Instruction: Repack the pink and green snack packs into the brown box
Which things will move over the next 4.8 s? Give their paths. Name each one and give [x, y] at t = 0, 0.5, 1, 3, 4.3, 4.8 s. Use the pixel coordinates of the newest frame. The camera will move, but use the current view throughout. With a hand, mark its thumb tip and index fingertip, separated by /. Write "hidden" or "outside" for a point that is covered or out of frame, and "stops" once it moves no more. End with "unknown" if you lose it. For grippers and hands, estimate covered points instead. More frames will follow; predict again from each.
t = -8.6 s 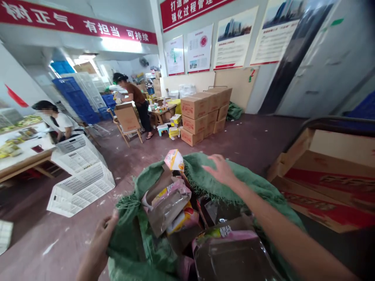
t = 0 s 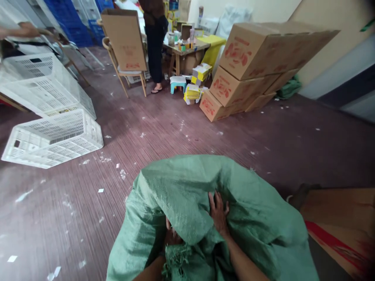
green woven sack: [208, 222] [208, 212] [217, 236] [191, 230] [212, 209] [205, 201]
right hand: [205, 206]/[208, 193] [201, 187]/[203, 180] [205, 186]/[207, 178] [244, 205]/[259, 197] [209, 182]/[214, 174] [200, 179]/[202, 170]

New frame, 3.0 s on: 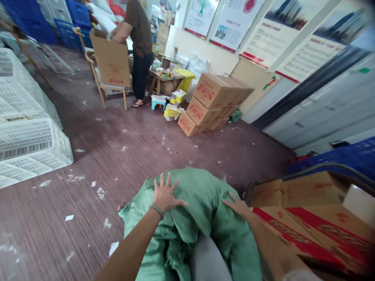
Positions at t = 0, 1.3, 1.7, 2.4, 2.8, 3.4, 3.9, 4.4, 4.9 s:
green woven sack: [190, 222] [201, 206] [192, 202] [193, 206] [200, 203] [201, 205] [199, 210] [193, 216] [196, 212]
left hand: [186, 204]/[178, 179] [195, 209]/[188, 195] [184, 205]/[179, 194] [184, 206]/[180, 198] [196, 197]/[189, 187] [174, 211]/[163, 198] [166, 219]/[153, 210] [163, 212]/[150, 203] [195, 190]/[187, 177]
right hand: [222, 196]/[229, 189] [196, 185]/[198, 178] [187, 184]/[187, 177] [185, 190]/[185, 183] [189, 185]/[189, 180] [183, 202]/[183, 190] [167, 217]/[169, 205] [165, 216]/[167, 202] [209, 193]/[213, 187]

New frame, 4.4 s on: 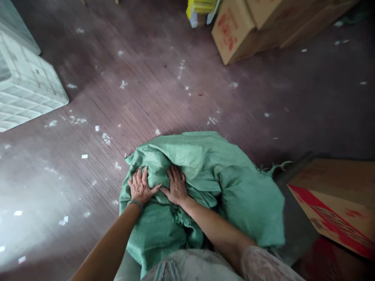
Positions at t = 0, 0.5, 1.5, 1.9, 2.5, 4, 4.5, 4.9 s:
green woven sack: [200, 197] [204, 201] [212, 186] [215, 194] [182, 190] [179, 185] [186, 178] [190, 184]
left hand: [160, 183]/[145, 169] [212, 168]/[203, 145] [219, 150]/[212, 134] [156, 220]/[132, 210] [156, 193]/[137, 194] [147, 181]/[135, 182] [144, 182]/[133, 182] [172, 246]/[153, 233]
right hand: [161, 189]/[167, 171] [237, 173]/[247, 164] [223, 157]/[229, 152] [240, 169]/[247, 158] [154, 177]/[162, 170] [178, 150]/[180, 137] [176, 149]/[179, 138] [178, 145]/[181, 135]

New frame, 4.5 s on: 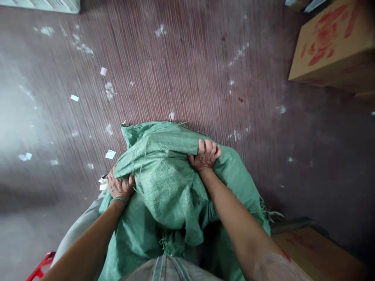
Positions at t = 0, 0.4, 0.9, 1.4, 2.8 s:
green woven sack: [182, 195] [184, 206] [184, 208] [192, 205] [185, 206]
left hand: [131, 172]/[118, 164] [129, 275]/[113, 256] [142, 236]/[123, 221] [172, 245]/[157, 225] [179, 175]/[172, 160]
right hand: [188, 153]/[198, 142] [194, 152]/[202, 140] [190, 157]/[202, 143] [187, 155]/[195, 141] [217, 200]/[225, 191]

